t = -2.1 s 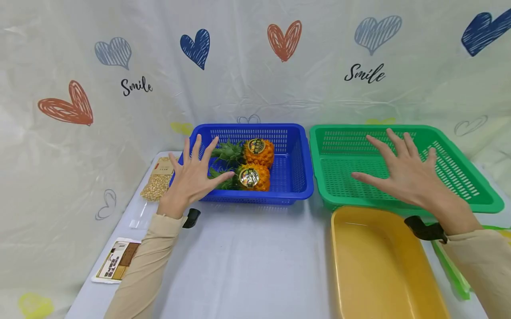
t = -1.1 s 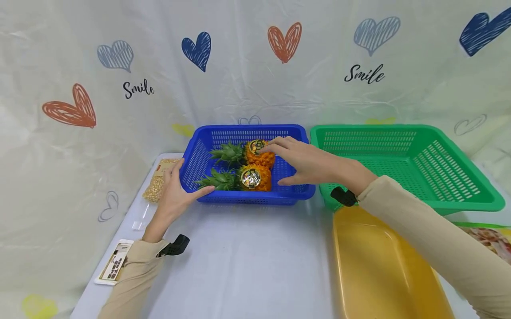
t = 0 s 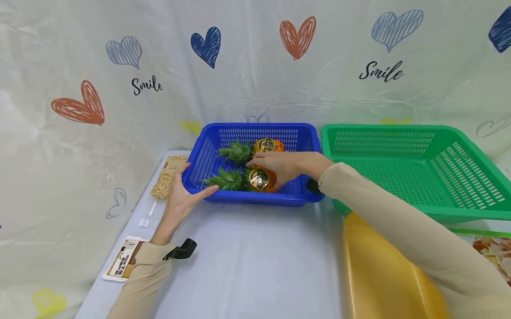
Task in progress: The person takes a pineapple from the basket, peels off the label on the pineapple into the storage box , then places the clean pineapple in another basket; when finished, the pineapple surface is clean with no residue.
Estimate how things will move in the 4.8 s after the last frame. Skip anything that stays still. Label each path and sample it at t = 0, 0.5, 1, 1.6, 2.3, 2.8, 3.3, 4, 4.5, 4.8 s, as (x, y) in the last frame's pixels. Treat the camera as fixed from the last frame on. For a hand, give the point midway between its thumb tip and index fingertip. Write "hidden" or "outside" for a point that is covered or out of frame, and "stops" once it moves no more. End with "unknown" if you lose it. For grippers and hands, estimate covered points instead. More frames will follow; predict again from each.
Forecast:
orange pineapple with green leaves: (252, 180) (252, 180) (253, 180) (263, 164) (274, 217) (282, 246) (280, 243) (278, 239) stops
round black and gold label sticker: (258, 179) (259, 178) (262, 177) (274, 158) (289, 210) (295, 239) (291, 237) (287, 233) (286, 231) (285, 229)
left hand: (207, 174) (207, 174) (207, 175) (207, 175) (206, 174) (207, 175) (207, 174) (205, 176) (244, 199) (268, 233)
right hand: (264, 180) (264, 179) (267, 179) (279, 164) (292, 215) (300, 244) (298, 239) (295, 237) stops

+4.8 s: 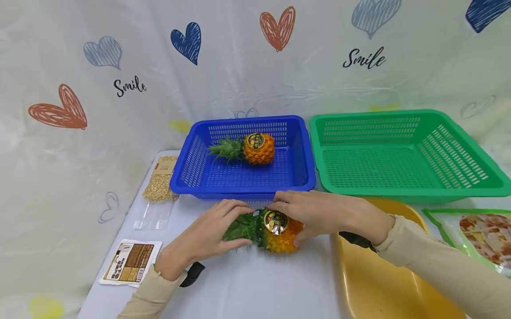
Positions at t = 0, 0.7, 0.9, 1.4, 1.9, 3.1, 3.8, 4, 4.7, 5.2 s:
round black and gold label sticker: (275, 222) (274, 214) (274, 214) (274, 214) (272, 216) (286, 216) (345, 224) (359, 228) (368, 250) (358, 257)
right hand: (287, 226) (289, 211) (284, 204) (276, 212) (273, 219) (286, 225) (352, 226) (368, 231) (366, 248) (363, 252)

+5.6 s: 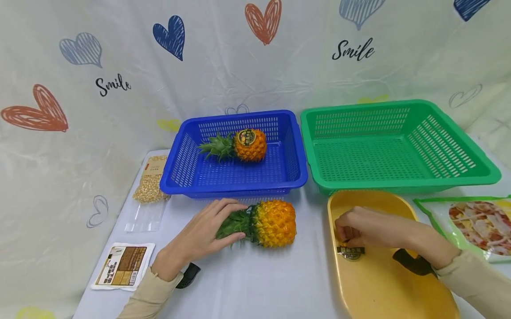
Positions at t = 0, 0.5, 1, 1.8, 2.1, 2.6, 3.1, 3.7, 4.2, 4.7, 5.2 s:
right hand: (353, 249) (351, 245) (351, 232) (286, 219) (275, 227) (278, 229) (281, 230) (279, 233) (280, 233) (280, 236) (277, 231)

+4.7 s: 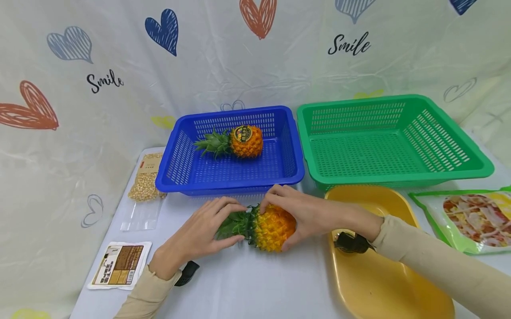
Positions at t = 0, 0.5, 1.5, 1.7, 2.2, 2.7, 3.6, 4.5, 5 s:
orange pineapple with green leaves: (262, 228) (263, 228) (270, 231) (284, 229) (367, 179) (407, 128) (395, 143) (398, 155) (396, 156)
left hand: (252, 225) (253, 226) (253, 229) (249, 220) (263, 199) (326, 196) (335, 164) stops
right hand: (278, 232) (275, 227) (282, 233) (297, 230) (386, 184) (426, 134) (413, 145) (414, 156) (413, 155)

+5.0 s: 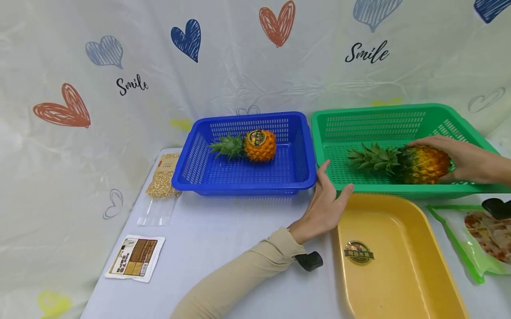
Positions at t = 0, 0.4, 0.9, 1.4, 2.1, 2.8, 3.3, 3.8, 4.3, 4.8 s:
orange pineapple with green leaves: (252, 146) (252, 146) (252, 146) (252, 146) (252, 146) (252, 146) (251, 146) (250, 146) (250, 146) (244, 131)
right hand: (431, 165) (430, 165) (404, 145) (327, 126) (273, 116) (260, 132) (265, 143) (264, 145) (263, 143) (259, 129)

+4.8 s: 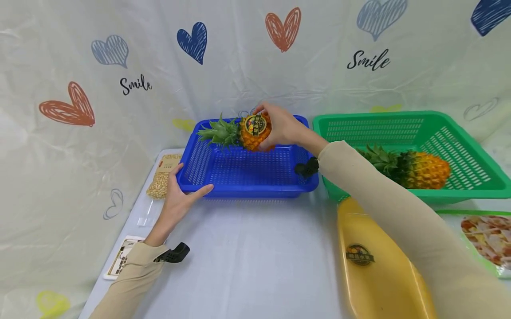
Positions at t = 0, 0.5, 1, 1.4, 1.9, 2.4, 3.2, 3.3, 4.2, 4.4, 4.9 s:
orange pineapple with green leaves: (248, 133) (253, 149) (261, 200) (278, 221) (283, 233) (283, 233) (284, 229) stops
right hand: (262, 132) (268, 148) (280, 198) (295, 219) (298, 233) (298, 234) (298, 231) (298, 231) (298, 232) (299, 231) (304, 226)

